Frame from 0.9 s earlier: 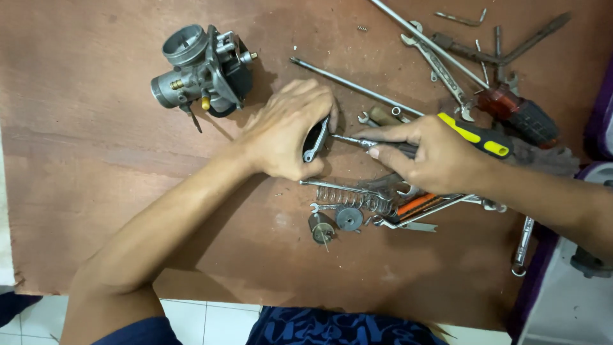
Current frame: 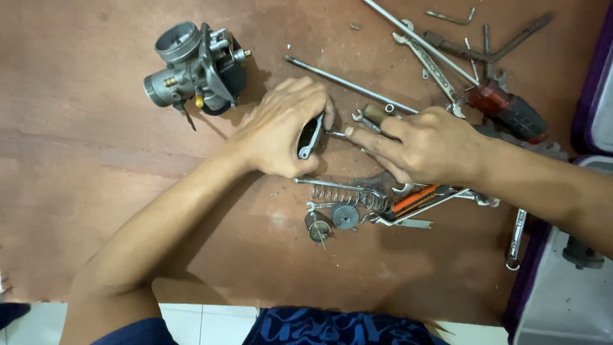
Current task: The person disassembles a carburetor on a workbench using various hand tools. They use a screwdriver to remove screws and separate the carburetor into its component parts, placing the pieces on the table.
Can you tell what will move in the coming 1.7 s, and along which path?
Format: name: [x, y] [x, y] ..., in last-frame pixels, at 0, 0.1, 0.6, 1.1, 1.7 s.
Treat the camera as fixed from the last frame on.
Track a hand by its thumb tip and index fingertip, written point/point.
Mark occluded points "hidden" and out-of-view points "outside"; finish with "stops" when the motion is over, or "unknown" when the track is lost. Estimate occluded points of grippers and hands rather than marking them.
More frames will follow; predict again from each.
right hand: [378, 139]/[349, 129] [374, 148]/[351, 133] [377, 151]/[355, 139] [377, 144]/[351, 126] [384, 151]/[363, 130]

